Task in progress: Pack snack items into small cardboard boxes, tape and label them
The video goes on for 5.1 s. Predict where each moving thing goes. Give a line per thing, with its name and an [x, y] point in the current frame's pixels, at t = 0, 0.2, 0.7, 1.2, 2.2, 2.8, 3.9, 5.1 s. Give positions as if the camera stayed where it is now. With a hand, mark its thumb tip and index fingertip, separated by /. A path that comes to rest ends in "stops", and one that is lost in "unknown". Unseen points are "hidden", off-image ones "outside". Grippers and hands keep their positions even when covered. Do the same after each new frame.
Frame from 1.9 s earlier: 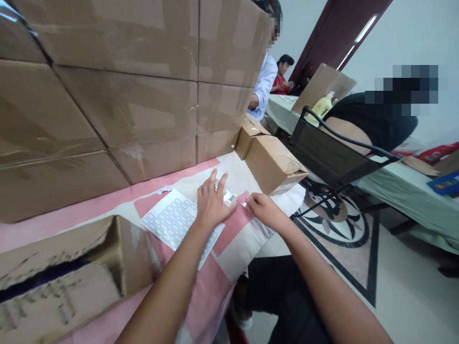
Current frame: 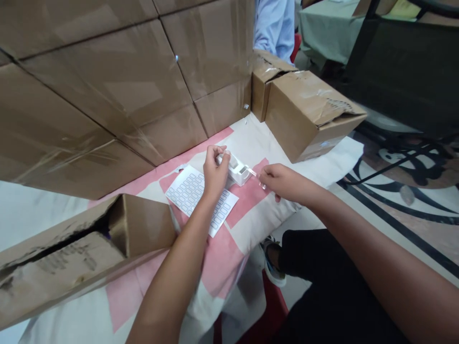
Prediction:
strip of clear tape: [257, 178] [252, 179] [253, 177] [254, 177] [257, 178] [260, 176] [254, 168] [250, 173]
left hand: [229, 152]/[222, 155] [231, 154]/[223, 154] [230, 156]/[224, 154] [230, 156]/[225, 154] [228, 153]/[223, 154] [236, 161]/[227, 150] [237, 160]/[227, 151] [240, 156]/[228, 149]
right hand: [261, 177]/[264, 185] [255, 180]/[256, 187] [255, 183]/[258, 186] [256, 178]/[251, 186] [266, 183]/[264, 188] [265, 174]/[278, 183] [255, 172]/[256, 169] [250, 174]/[251, 177]

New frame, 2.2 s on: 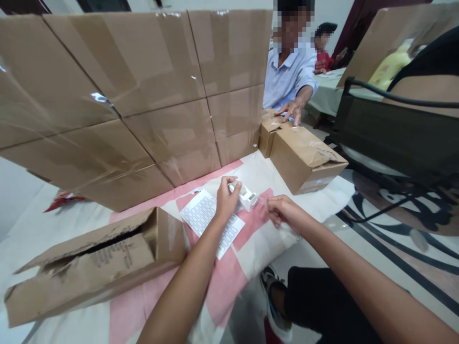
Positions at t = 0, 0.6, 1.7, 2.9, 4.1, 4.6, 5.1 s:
strip of clear tape: [263, 205] [264, 204] [259, 197] [253, 203] [249, 202] [216, 193] hidden
left hand: [239, 183]/[234, 183] [245, 189]/[237, 180] [245, 189]/[237, 180] [247, 186]/[238, 179] [246, 178]/[239, 164] [214, 187]/[215, 192] outside
right hand: [270, 210]/[268, 215] [269, 203]/[280, 211] [260, 200]/[261, 198] [256, 202]/[256, 205] [251, 194]/[253, 198] [212, 190]/[219, 188] [160, 222]/[157, 198]

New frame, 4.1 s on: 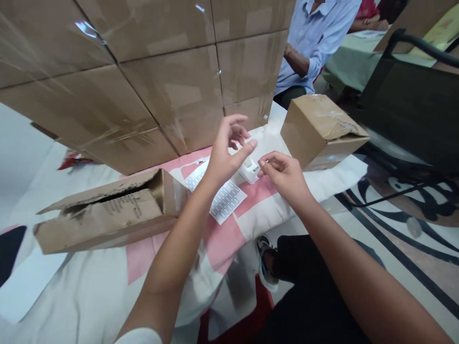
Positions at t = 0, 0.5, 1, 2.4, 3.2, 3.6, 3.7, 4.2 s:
cardboard box with torn, scuffed top flaps: [111, 212] [111, 212] [111, 212] [101, 218] [106, 224] [106, 222] [98, 224] [93, 226]
sheet of blue-bordered labels: [221, 195] [221, 195] [221, 195] [221, 195] [221, 195] [221, 195] [210, 192] [196, 220]
strip of clear tape: [257, 168] [224, 152] hidden [58, 234] [62, 236] stops
left hand: [256, 143]/[250, 127] [221, 149]/[221, 155] outside [59, 236]/[29, 228] [66, 245]/[67, 209] [68, 259]/[32, 210] [63, 260]/[23, 219] [158, 294]/[145, 298]
right hand: [258, 162]/[260, 167] [219, 150]/[226, 151] [166, 178]/[161, 155] [117, 215]/[106, 198] [121, 216]/[120, 201] [157, 186]/[161, 166] [189, 184]/[204, 160] [181, 224]/[187, 220]

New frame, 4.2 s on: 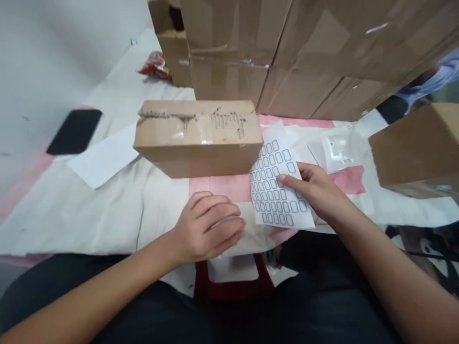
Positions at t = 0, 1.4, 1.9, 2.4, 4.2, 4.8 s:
cardboard box with torn, scuffed top flaps: [199, 137] [199, 137] [199, 137] [199, 137] [195, 138] [188, 136]
sheet of blue-bordered labels: [278, 182] [237, 223] [241, 218] [248, 209] [289, 163] [289, 163]
strip of clear tape: [194, 126] [194, 126] [194, 126] [194, 126] [189, 131] [176, 130]
small label sticker: hidden hidden hidden [267, 201] [261, 183] [242, 176]
left hand: [237, 228]/[239, 226] [243, 221]/[246, 210] [238, 217]/[244, 218] [241, 227]/[244, 231] [125, 143]/[159, 116] [111, 131]/[138, 111]
right hand: [276, 177]/[273, 177] [248, 224]/[246, 227] [250, 220]/[246, 219] [265, 208]/[267, 214] [260, 188]/[265, 191] [235, 186]/[251, 189]

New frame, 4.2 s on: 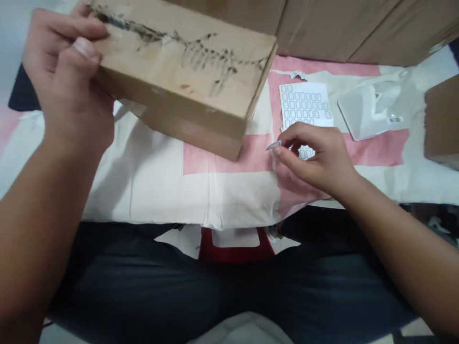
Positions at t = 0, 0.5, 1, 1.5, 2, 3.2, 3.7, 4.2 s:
cardboard box with torn, scuffed top flaps: [183, 76] [178, 83] [179, 86] [327, 62] outside hidden outside outside
strip of clear tape: [164, 46] [153, 62] [163, 66] [324, 33] hidden hidden hidden hidden
small label sticker: [274, 145] [249, 137] hidden hidden hidden hidden hidden hidden
left hand: [52, 58]/[115, 21] [43, 48]/[94, 29] [86, 67]/[108, 31] unknown
right hand: [273, 151]/[279, 155] [240, 150]/[259, 154] [239, 170]/[261, 73] [353, 213]/outside outside unknown

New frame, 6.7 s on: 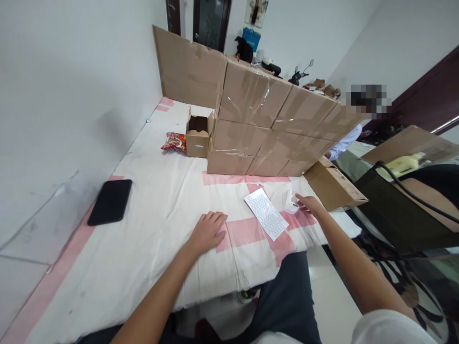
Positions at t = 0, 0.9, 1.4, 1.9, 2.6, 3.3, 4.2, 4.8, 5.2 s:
small cardboard box with notched flaps: [199, 136] [199, 136] [201, 134] [195, 132] [247, 205] [268, 199] [285, 225] [285, 239] [291, 243]
red snack bag: [174, 143] [174, 143] [174, 143] [176, 136] [242, 237] [242, 241] [274, 170] [277, 204] hidden
left hand: [223, 231]/[227, 219] [225, 233]/[228, 222] [179, 153]/[171, 151] [191, 152]/[184, 146] [239, 252]/[250, 246] [254, 244]/[241, 233] [307, 212]/[291, 183] [289, 225]/[286, 214] [287, 234]/[287, 224]
right hand: [295, 194]/[297, 202] [200, 158]/[200, 147] [184, 138]/[191, 141] [180, 145]/[186, 149] [266, 233]/[265, 229] [285, 219]/[283, 220] [309, 227]/[306, 214] [308, 222]/[312, 217] [312, 222]/[315, 219]

